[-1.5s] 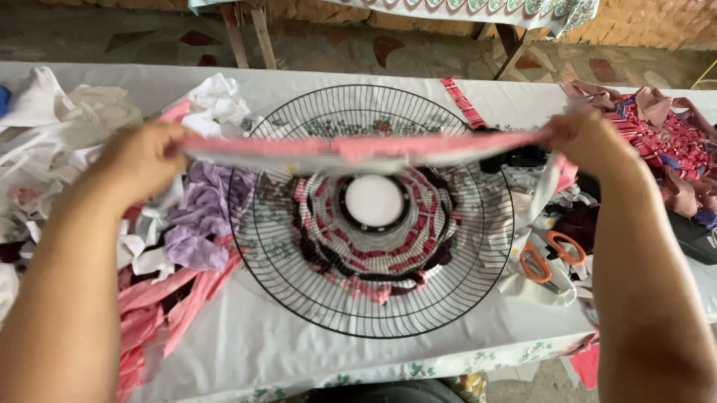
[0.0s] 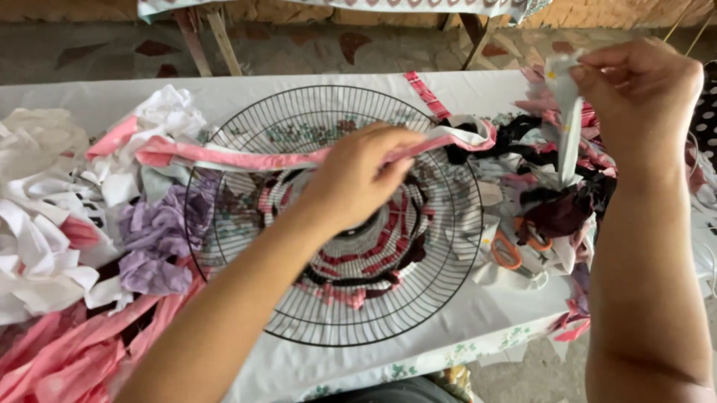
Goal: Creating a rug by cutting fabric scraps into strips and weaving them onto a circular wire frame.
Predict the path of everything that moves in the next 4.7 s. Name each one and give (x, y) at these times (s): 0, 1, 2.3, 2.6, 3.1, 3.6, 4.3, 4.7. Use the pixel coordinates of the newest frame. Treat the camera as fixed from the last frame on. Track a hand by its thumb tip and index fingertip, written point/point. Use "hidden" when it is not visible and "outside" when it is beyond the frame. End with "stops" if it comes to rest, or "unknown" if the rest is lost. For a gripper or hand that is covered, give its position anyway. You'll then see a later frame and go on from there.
pale blue daisy-print fabric strip: (567, 106) (152, 84) (280, 264) (382, 287) (410, 265) (270, 244) (233, 268) (240, 260)
left hand: (408, 162)/(422, 136) (37, 21)/outside (394, 292)/(398, 281) (378, 305)/(376, 280) (202, 311)/(200, 289) (20, 271)/(24, 262) (298, 226)/(302, 210) (405, 239)/(409, 224)
right hand: (576, 76)/(584, 66) (612, 175)/(620, 159) (399, 273)/(398, 213) (535, 241)/(523, 246) (671, 202)/(659, 183) (503, 200)/(499, 195) (433, 227)/(432, 217) (419, 245)/(422, 230)

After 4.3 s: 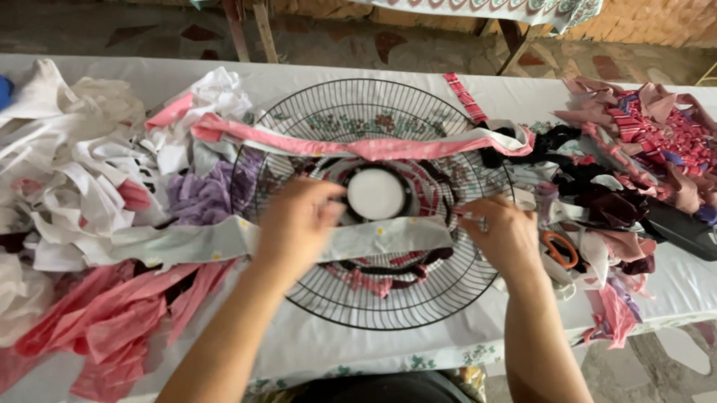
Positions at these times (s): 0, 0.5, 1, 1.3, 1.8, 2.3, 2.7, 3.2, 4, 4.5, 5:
pale blue daisy-print fabric strip: (274, 241) (280, 235) (271, 236) (259, 238) (253, 234) (239, 240) (254, 238) stops
orange-handled scissors: (551, 246) (551, 246) (538, 254) (575, 261) (619, 270) (645, 268) (464, 234) (476, 257) (447, 296) stops
left hand: (337, 207)/(342, 193) (435, 232)/(439, 218) (408, 228)/(408, 223) (392, 224)/(400, 219) (400, 236)/(400, 231) (392, 228)/(388, 225) (418, 271)/(415, 258) (429, 286)/(418, 250) (407, 265)/(400, 255) stops
right hand: (463, 223)/(462, 213) (448, 239)/(453, 224) (526, 259)/(551, 246) (586, 288)/(591, 271) (632, 296)/(646, 296) (641, 303)/(615, 288) (423, 284)/(426, 254) (429, 294)/(433, 269) (449, 351)/(450, 310) (443, 349)/(451, 314) (447, 343)/(464, 338)

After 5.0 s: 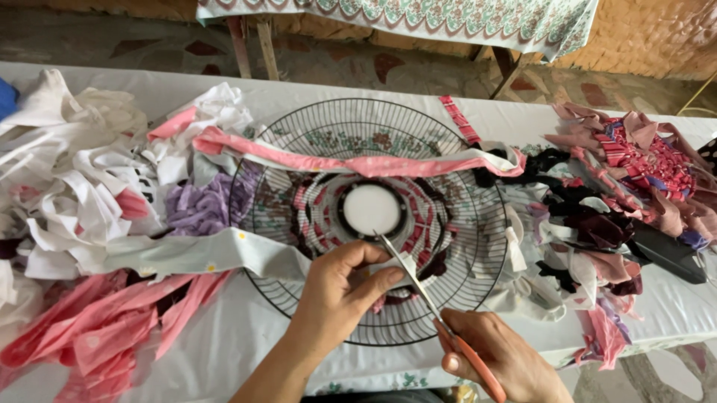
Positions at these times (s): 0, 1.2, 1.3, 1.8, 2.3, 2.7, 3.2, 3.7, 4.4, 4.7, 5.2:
pale blue daisy-print fabric strip: (249, 251) (247, 252) (250, 254) (382, 255) (396, 287) (405, 288) (408, 292) (409, 292) (412, 292) (411, 292) (402, 288)
orange-handled scissors: (437, 316) (503, 238) (509, 239) stops
left hand: (401, 280)/(393, 274) (391, 266)/(385, 257) (397, 269)/(394, 255) (370, 252)/(376, 244) (393, 268)/(394, 258) (408, 279)/(407, 271) (418, 290)/(420, 276) (410, 282)/(407, 269) (401, 279)/(406, 271) (402, 279)/(402, 268) (388, 269)/(391, 265)
right hand: (439, 361)/(455, 356) (499, 242)/(512, 215) (438, 267)/(443, 236) (565, 227)/(568, 214) (415, 284)/(424, 268) (417, 271)/(430, 267) (434, 265)/(423, 270) (428, 273)/(424, 272) (425, 273)/(414, 271) stops

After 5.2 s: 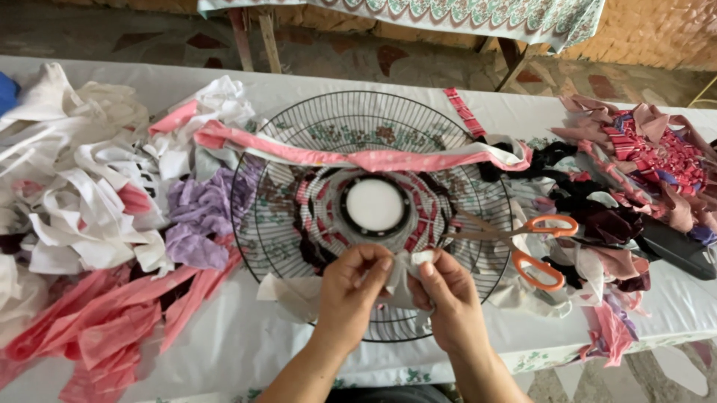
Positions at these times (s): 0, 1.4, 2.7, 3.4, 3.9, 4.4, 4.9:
left hand: (388, 266)/(391, 262) (412, 295)/(409, 285) (405, 292)/(405, 280) (399, 284)/(389, 271) (370, 268)/(383, 269) (372, 269)/(371, 286) (382, 286)/(388, 277)
right hand: (424, 269)/(416, 268) (421, 284)/(426, 280) (414, 283)/(415, 285) (413, 287)/(418, 285) (415, 286)/(417, 281) stops

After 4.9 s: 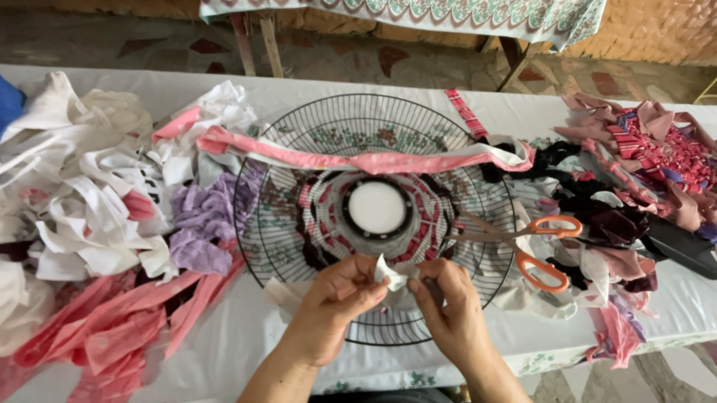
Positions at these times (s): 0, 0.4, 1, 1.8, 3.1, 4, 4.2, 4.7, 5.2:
pale blue daisy-print fabric strip: (392, 284) (351, 280) (321, 269) (398, 275) (398, 269) (386, 266) (374, 256) (450, 267) (398, 272)
left hand: (381, 291)/(387, 281) (232, 242)/(243, 236) (71, 238)/(84, 226) (373, 280)/(378, 265) (406, 293)/(410, 284) (353, 260)/(356, 245) (352, 249)/(348, 233) (427, 282)/(431, 274) (366, 270)/(383, 267)
right hand: (414, 287)/(417, 280) (440, 300)/(443, 292) (525, 301)/(538, 304) (469, 284)/(461, 260) (418, 285)/(430, 275) (428, 274)/(431, 274) (415, 286)/(427, 254) (659, 236)/(641, 209) (595, 254)/(608, 254)

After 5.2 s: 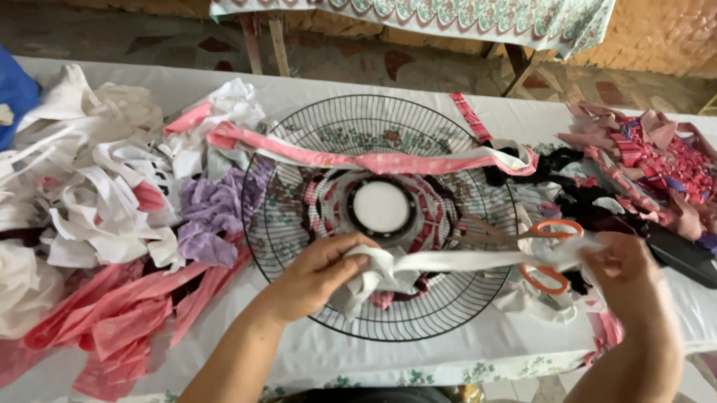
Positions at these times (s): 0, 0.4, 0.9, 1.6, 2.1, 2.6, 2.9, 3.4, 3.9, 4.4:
pale blue daisy-print fabric strip: (398, 264) (394, 276) (378, 271) (372, 260) (370, 164) (364, 179) (361, 176) (341, 154) stops
left hand: (366, 261)/(383, 259) (374, 290)/(373, 271) (305, 285)/(294, 287) (47, 254)/(47, 255) (185, 147)/(163, 150) (242, 158)/(241, 153) (242, 156)/(240, 148) (228, 182)/(217, 170) (241, 229)/(238, 218) (248, 229)/(248, 223)
right hand: (593, 250)/(605, 250) (469, 280)/(464, 277) (531, 269)/(522, 264) (657, 268)/(650, 267) (589, 175)/(598, 176) (530, 174)/(526, 161) (511, 189)/(508, 182) (620, 189)/(622, 183) (565, 232)/(581, 224) (581, 262)/(598, 256)

